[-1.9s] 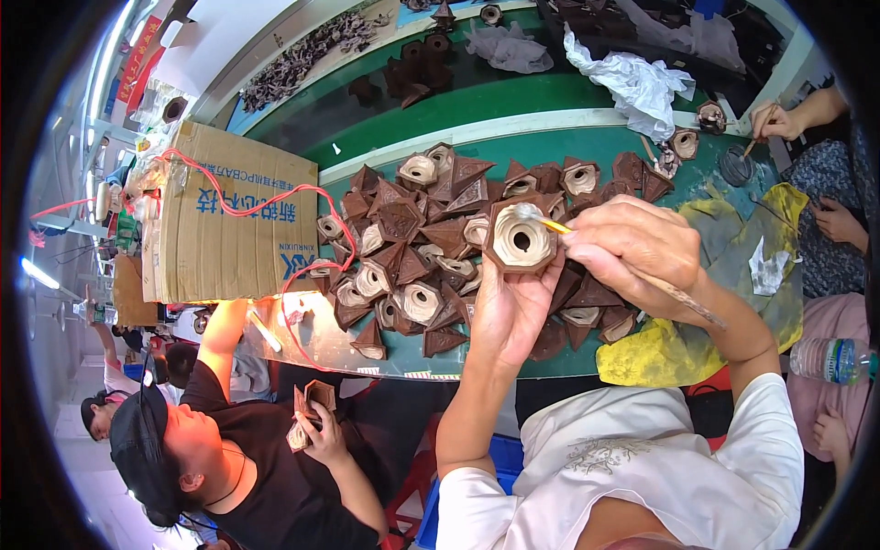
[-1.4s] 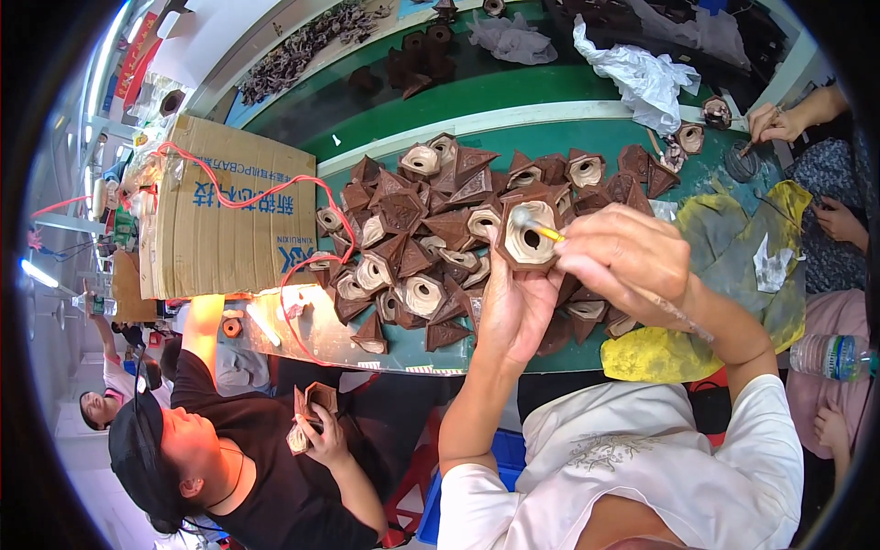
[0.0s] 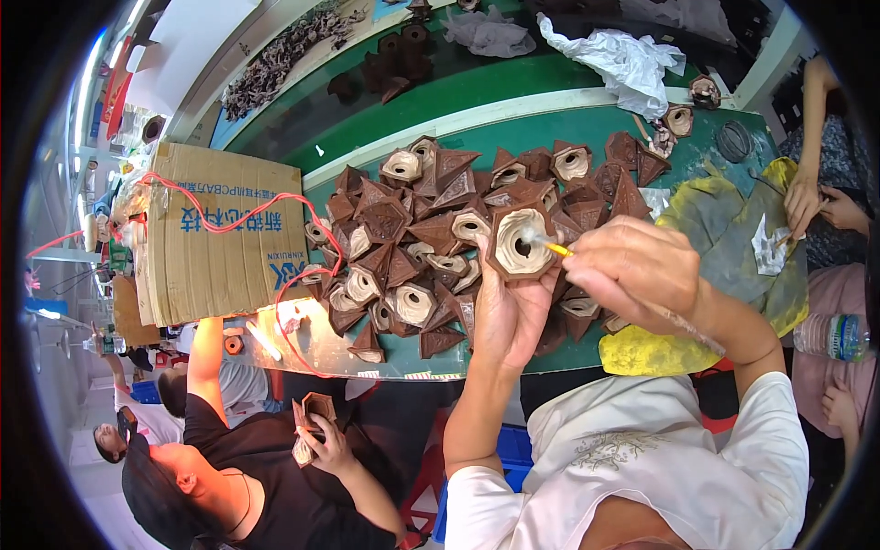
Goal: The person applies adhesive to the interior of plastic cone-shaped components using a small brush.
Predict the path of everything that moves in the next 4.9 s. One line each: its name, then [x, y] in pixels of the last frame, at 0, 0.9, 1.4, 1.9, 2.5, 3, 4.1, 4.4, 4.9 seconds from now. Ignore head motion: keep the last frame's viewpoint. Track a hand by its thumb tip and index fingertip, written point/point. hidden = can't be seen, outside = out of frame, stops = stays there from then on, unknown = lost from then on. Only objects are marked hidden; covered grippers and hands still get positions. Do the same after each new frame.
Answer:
small wooden brush with yellow ferrule: [626, 291] [651, 288] [631, 302] [651, 270] [681, 218] [679, 235] [660, 270] [647, 276] [631, 302]
brown hexagonal cone with beige interior: [523, 243] [527, 248] [527, 254] [511, 234] [398, 76] [325, 115] stops
brown hexagonal cone with beige interior: hidden hidden hidden hidden [467, 127] [472, 129] [553, 218] stops
left hand: [474, 243]/[512, 218] [477, 243]/[520, 217] [480, 250]/[525, 226] [468, 232]/[504, 205] [391, 62]/[381, 80] [475, 132]/[461, 116] [505, 213]/[552, 182] [518, 218]/[555, 187] [515, 220]/[554, 193]
right hand: [582, 274]/[582, 262] [602, 273]/[608, 265] [584, 295]/[585, 279] [612, 255]/[615, 241] [654, 202]/[652, 205] [636, 224]/[637, 218] [612, 250]/[615, 232] [601, 250]/[609, 233] [587, 288]/[590, 274]

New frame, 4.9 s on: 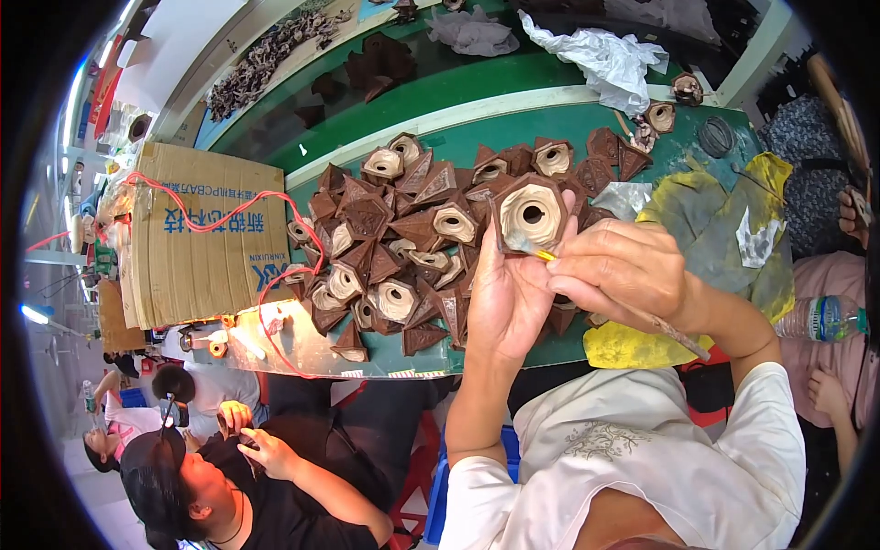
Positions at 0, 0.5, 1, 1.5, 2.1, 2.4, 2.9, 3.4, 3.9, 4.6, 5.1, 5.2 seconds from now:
small wooden brush with yellow ferrule: [612, 293] [620, 295] [641, 270] [640, 253] [615, 289] [622, 261] [634, 238] [642, 235] [649, 233] [711, 247] [742, 255] [749, 266]
brown hexagonal cone with beige interior: [382, 165] [382, 165] [382, 165] [382, 165] [382, 165] [382, 165] [382, 165] [382, 165] [394, 155] [597, 332] [676, 431] [685, 452]
left hand: [493, 216]/[532, 188] [488, 216]/[522, 188] [486, 215]/[523, 187] [488, 216]/[529, 189] [487, 221]/[520, 195] [489, 224]/[526, 196] [482, 212]/[517, 185] [351, 46]/[361, 70] [398, 147]/[387, 133] [550, 269]/[609, 285] [684, 410]/[703, 402] [694, 431]/[718, 421]
right hand: [566, 280]/[570, 266] [575, 282]/[576, 271] [593, 253]/[603, 238] [592, 237]/[593, 223] [568, 274]/[567, 265] [574, 240]/[575, 232] [588, 222]/[590, 213] unknown

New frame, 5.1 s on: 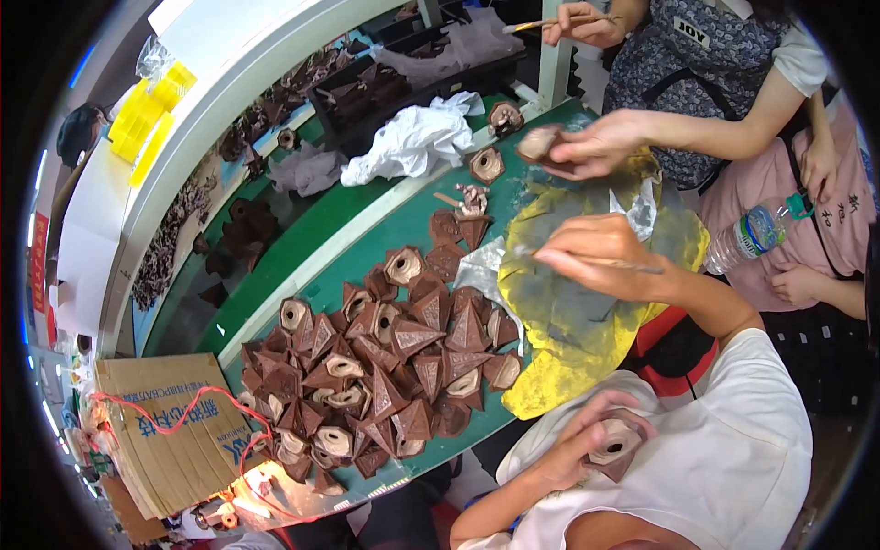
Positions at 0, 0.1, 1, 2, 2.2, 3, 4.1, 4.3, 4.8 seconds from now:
small wooden brush with yellow ferrule: [600, 261] [609, 269] [571, 357] [540, 379] [542, 385] [546, 394] [541, 376] [544, 364] [550, 373]
brown hexagonal cone with beige interior: [613, 446] [630, 461] [437, 405] [438, 394] [432, 400] [436, 400] [440, 401] stops
left hand: [603, 431]/[636, 402] [615, 449]/[659, 413] [389, 355]/[429, 368] [392, 357]/[433, 347] [389, 355]/[428, 351] [391, 342]/[427, 343] [392, 343]/[432, 348] [395, 343]/[436, 344] [399, 341]/[440, 343]
right hand: [547, 262]/[554, 259] [566, 269]/[570, 265] [525, 369]/[527, 366] [494, 366]/[494, 370] [497, 382]/[497, 383] [500, 402]/[502, 400] [493, 379]/[498, 381] [492, 378]/[496, 379] [504, 377]/[506, 381]

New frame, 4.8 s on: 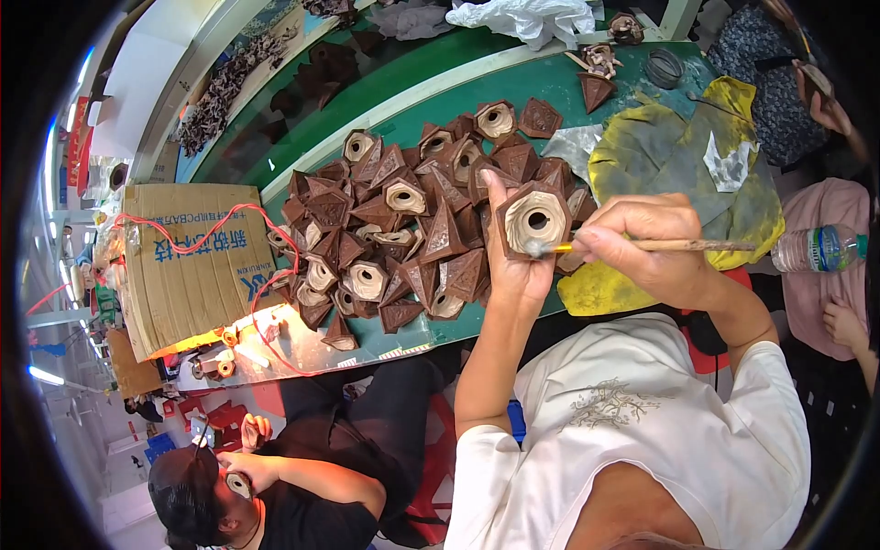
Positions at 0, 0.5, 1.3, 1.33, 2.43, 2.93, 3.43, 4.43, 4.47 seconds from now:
small wooden brush with yellow ferrule: [641, 246] [652, 239] [705, 61] [700, 64] [700, 59] [740, 235] [725, 258] [695, 258] [697, 250]
left hand: [477, 180]/[521, 194] [469, 167]/[521, 175] [385, 31]/[403, 38] [401, 29]/[419, 37] [471, 64]/[486, 67] [645, 325]/[640, 302] [646, 304]/[650, 263] [643, 286]/[646, 257] [643, 286]/[646, 258]
right hand: [593, 233]/[592, 241] [605, 228]/[605, 240] [687, 49]/[691, 67] [683, 50]/[688, 68] [677, 51]/[690, 63] [708, 220]/[716, 230] [696, 245]/[708, 252] [669, 253]/[683, 260] [670, 250]/[684, 257]

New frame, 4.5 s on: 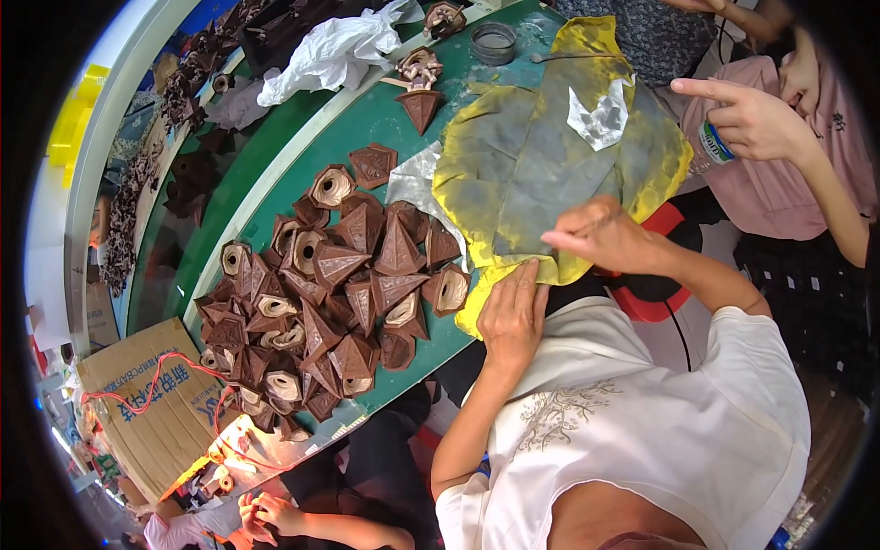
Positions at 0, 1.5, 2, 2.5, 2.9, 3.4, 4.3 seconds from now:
small wooden brush with yellow ferrule: [584, 231] [550, 244] [536, 198] [540, 219] [537, 241] [542, 211] [515, 204]
left hand: [542, 288]/[533, 260] [537, 294]/[538, 274] [538, 298]/[539, 276] [540, 293]/[542, 270] [533, 297]/[537, 276] [533, 305]/[523, 280] [359, 162]/[356, 158]
right hand: [553, 245]/[573, 243] [529, 266]/[544, 248] [507, 206]/[528, 203] [509, 227]/[532, 216] [512, 254]/[533, 239] [512, 217]/[533, 210] [488, 208]/[509, 199]

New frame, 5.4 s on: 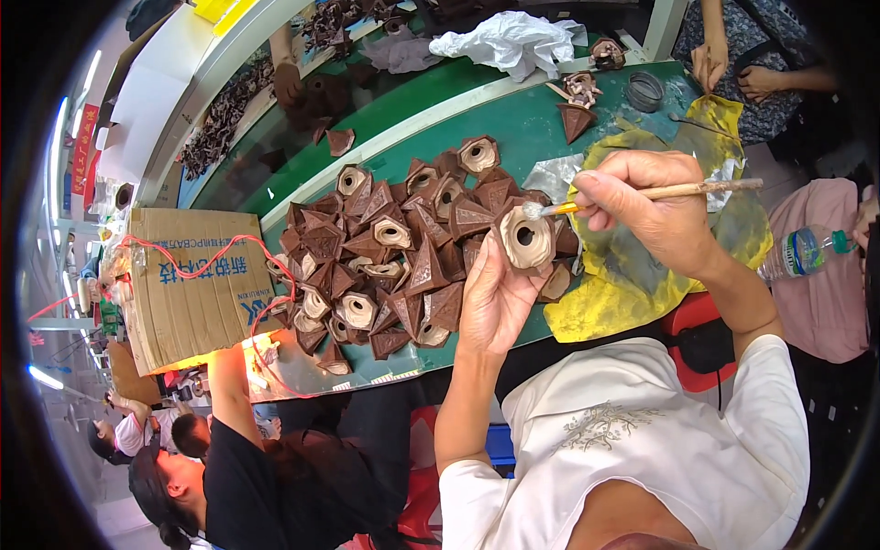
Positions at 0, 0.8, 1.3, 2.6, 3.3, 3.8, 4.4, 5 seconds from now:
small wooden brush with yellow ferrule: [646, 194] [637, 216] [627, 235] [615, 240] [644, 245] [641, 260] [648, 223] [624, 234]
right hand: [579, 183]/[581, 196] [573, 199]/[575, 211] [566, 213]/[569, 223] [558, 230]/[560, 232] [586, 238]/[593, 240] [583, 258]/[590, 259] [594, 210]/[594, 215] [577, 213]/[577, 221]

